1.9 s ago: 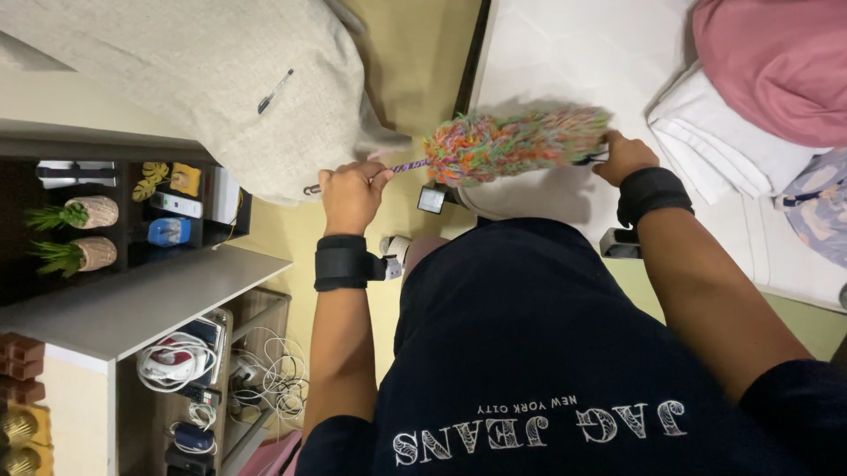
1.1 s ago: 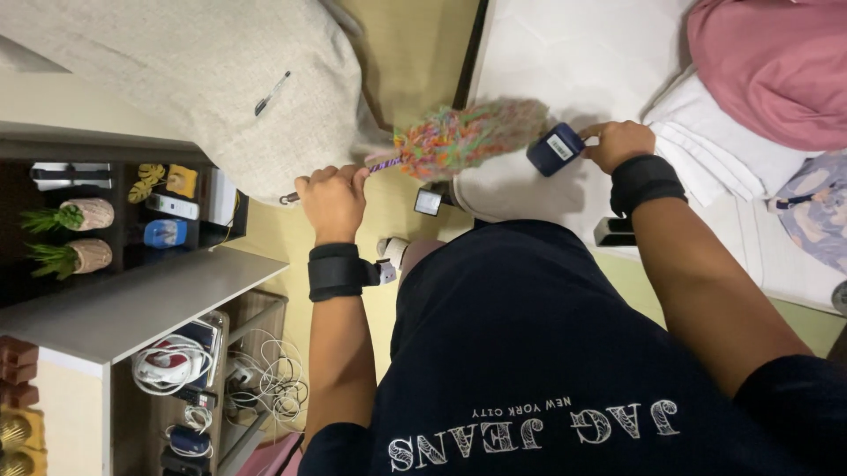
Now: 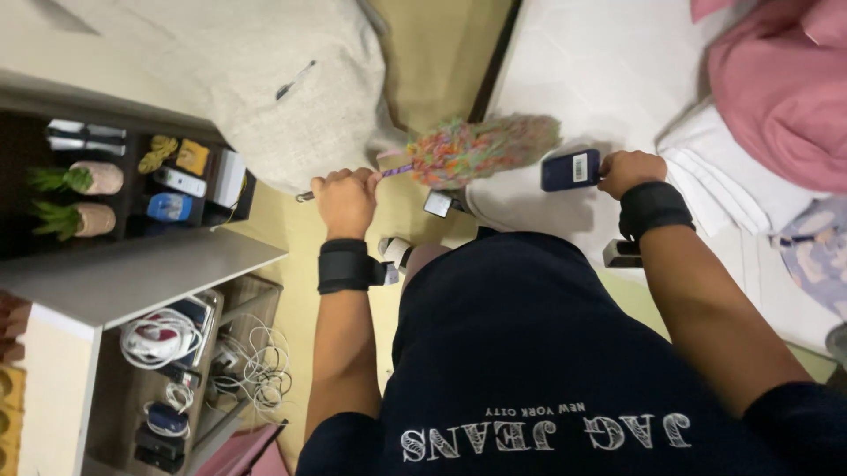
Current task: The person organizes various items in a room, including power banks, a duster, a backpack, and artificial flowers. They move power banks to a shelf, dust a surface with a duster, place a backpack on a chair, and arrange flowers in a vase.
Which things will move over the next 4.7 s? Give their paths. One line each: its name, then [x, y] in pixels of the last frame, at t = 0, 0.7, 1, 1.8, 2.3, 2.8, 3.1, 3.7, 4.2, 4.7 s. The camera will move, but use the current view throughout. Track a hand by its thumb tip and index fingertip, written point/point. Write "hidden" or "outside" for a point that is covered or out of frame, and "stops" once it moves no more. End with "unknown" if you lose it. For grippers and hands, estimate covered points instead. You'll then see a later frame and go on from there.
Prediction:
multicolored duster: [470, 149] [475, 154] [478, 154] [373, 117] [286, 111] [294, 100] [303, 100] stops
navy blue power bank: [570, 169] [545, 158] [540, 163] [484, 108] [381, 115] [310, 98] [326, 100] [347, 117] [318, 135] [289, 228]
ballpoint pen: [294, 81] [294, 81] [294, 81] [294, 81] [294, 81] [294, 81] [294, 81] [279, 46] [266, 114] [246, 217]
left hand: [381, 174]/[372, 178] [389, 182]/[382, 188] [390, 177]/[382, 187] [301, 174]/[298, 179] [225, 165]/[228, 169] [259, 122]/[260, 112] [300, 81]/[302, 91] [277, 75]/[279, 78] [243, 138]/[250, 120] [289, 262]/[253, 228]
right hand: [600, 186]/[604, 173] [563, 155]/[563, 137] [554, 168]/[543, 142] [487, 118]/[506, 100] [381, 122]/[400, 107] [308, 105]/[329, 89] [324, 106]/[344, 88] [342, 125]/[368, 111] [317, 143]/[337, 124] [296, 225]/[305, 208]

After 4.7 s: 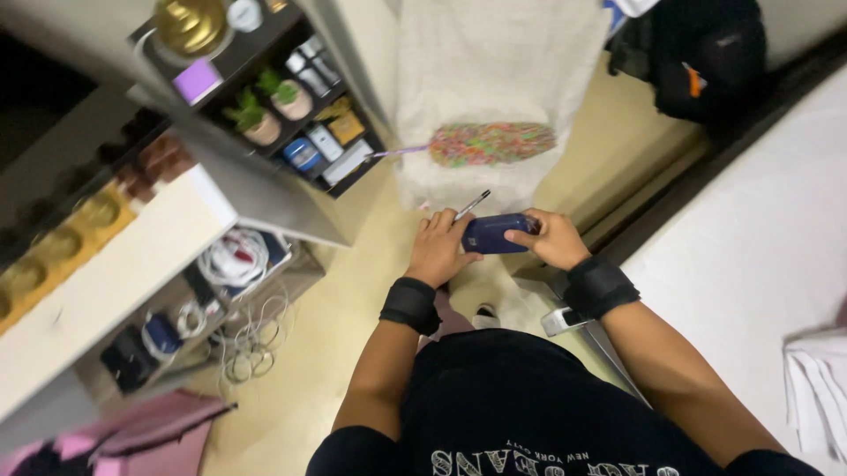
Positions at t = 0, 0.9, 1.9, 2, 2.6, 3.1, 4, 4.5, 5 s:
navy blue power bank: [499, 234] [282, 322] [116, 407] [95, 421] [96, 408] [124, 394] [168, 373] [164, 377] [172, 370]
ballpoint pen: [471, 205] [254, 305] [87, 411] [67, 424] [77, 411] hidden hidden hidden hidden
left hand: [480, 262]/[472, 216] [279, 353]/[248, 323] [124, 433]/[97, 425] [104, 446]/[78, 438] [102, 429]/[85, 425] [157, 349]/[142, 353] [175, 371]/[160, 379] [174, 373]/[150, 374] [181, 369]/[164, 376]
right hand: [508, 235]/[515, 226] [294, 311]/[293, 290] [159, 378]/[145, 358] [142, 384]/[136, 363] [127, 425]/[133, 408] [187, 395]/[192, 381] [211, 319]/[220, 304] stops

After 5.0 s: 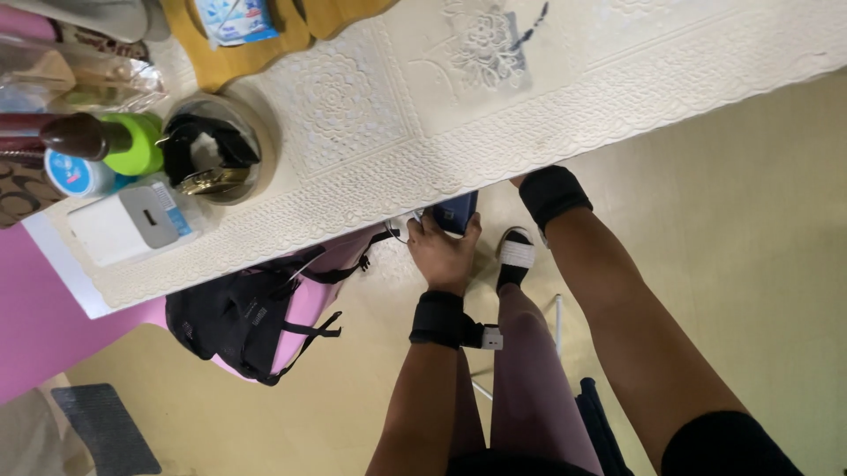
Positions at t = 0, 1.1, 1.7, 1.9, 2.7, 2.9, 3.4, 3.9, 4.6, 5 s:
left hand: [478, 220]/[432, 215] [531, 147]/[499, 130] [473, 170]/[451, 149] [454, 176]/[435, 157] [443, 187]/[424, 167] [444, 186]/[422, 167] [437, 180]/[428, 162] [489, 157]/[483, 134] [509, 138]/[496, 116] [498, 152]/[485, 133]
right hand: [507, 133]/[508, 110] [611, 174]/[616, 164] [548, 167]/[544, 152] [514, 152]/[515, 125] [476, 159]/[486, 133] [476, 162]/[487, 136] [507, 175]/[513, 167] [530, 192]/[532, 165] [531, 199]/[532, 174] [522, 209]/[521, 183]

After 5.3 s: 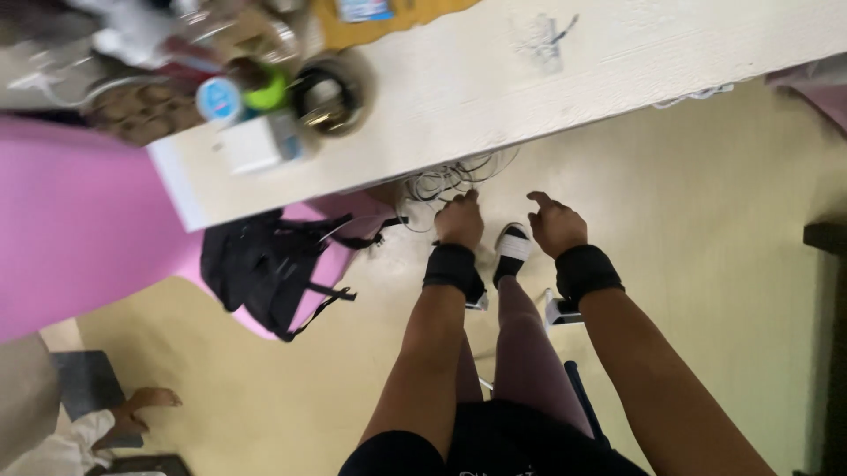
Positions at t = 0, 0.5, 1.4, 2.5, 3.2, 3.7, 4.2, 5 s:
black mesh waist bag: [278, 275] [278, 275] [277, 283] [345, 274] [321, 252] [341, 265] [286, 336] [218, 377]
long white cable: hidden hidden hidden hidden hidden [425, 315] [416, 321] [404, 293]
left hand: [474, 206]/[474, 196] [416, 221]/[414, 216] [290, 278]/[294, 277] [368, 329]/[372, 327] [326, 270]/[328, 265] [333, 284]/[341, 274] [292, 316]/[294, 308] [219, 350]/[214, 337]
right hand: [532, 215]/[532, 195] [472, 262]/[481, 244] [370, 311]/[384, 294] [378, 338]/[429, 313] [344, 292]/[390, 253] [397, 336]/[428, 287] [410, 330]/[415, 307] [397, 319]/[399, 303]

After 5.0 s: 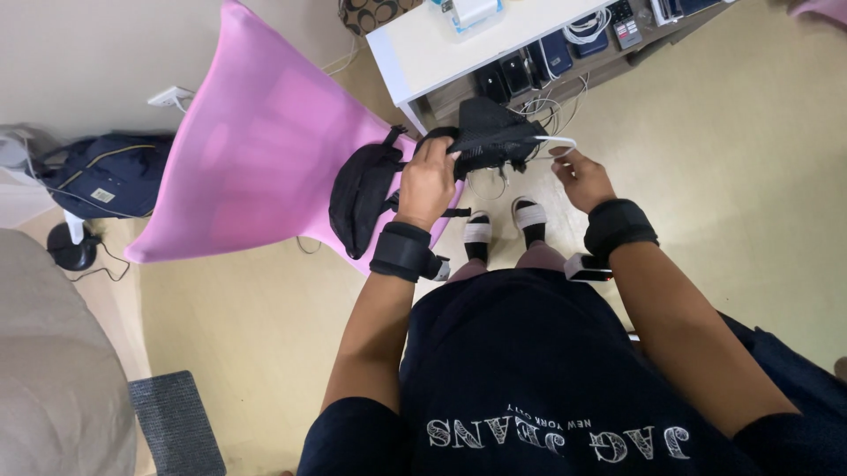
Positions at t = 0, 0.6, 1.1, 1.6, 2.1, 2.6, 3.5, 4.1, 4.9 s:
black mesh waist bag: [483, 136] [465, 142] [433, 150] [405, 153] [421, 154] [421, 148] [447, 127] [459, 124] [506, 128]
long white cable: [561, 140] [564, 124] [551, 125] [575, 144] [580, 56] [566, 100] [548, 74] [520, 99] [528, 59]
left hand: [450, 156]/[449, 141] [437, 155]/[441, 140] [409, 162]/[409, 153] [382, 166]/[383, 157] [402, 171]/[400, 161] [405, 163]/[401, 159] [440, 142]/[434, 145] [459, 145]/[454, 122] [506, 151]/[504, 147]
right hand: [556, 167]/[554, 154] [592, 125]/[593, 126] [611, 112]/[610, 102] [663, 136]/[667, 139] [620, 96]/[607, 117] [621, 157]/[623, 164] [534, 181]/[541, 172] [536, 177]/[549, 142] [493, 204]/[516, 170]

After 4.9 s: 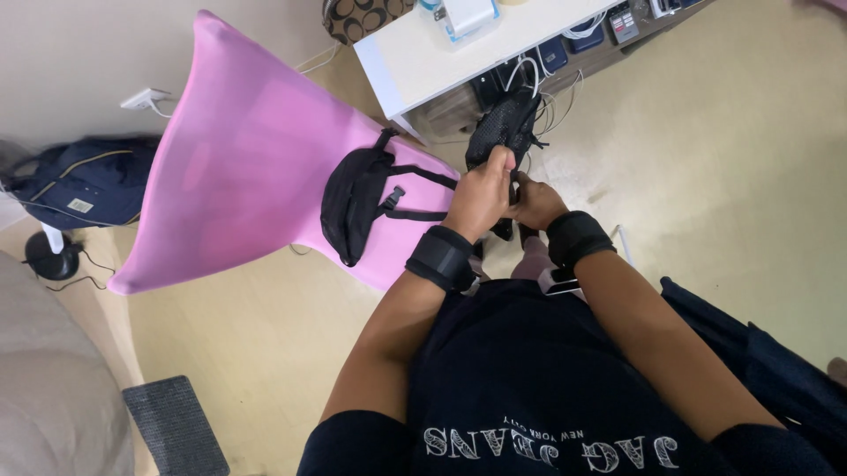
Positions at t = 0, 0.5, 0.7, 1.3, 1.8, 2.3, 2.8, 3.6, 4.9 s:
black mesh waist bag: [506, 136] [508, 138] [508, 139] [543, 131] [601, 127] [822, 82] outside outside outside
long white cable: [527, 61] [526, 60] [523, 60] [576, 43] [656, 32] outside [841, 122] outside outside
left hand: [509, 166]/[506, 162] [511, 165]/[508, 160] [512, 169]/[510, 164] [541, 175]/[541, 164] [580, 174]/[589, 153] [620, 189]/[636, 125] [814, 124]/[779, 121] outside outside
right hand: [493, 213]/[515, 174] [499, 209]/[513, 174] [503, 210]/[512, 179] [517, 192]/[534, 161] [557, 185]/[565, 163] [743, 111]/[757, 90] outside outside outside

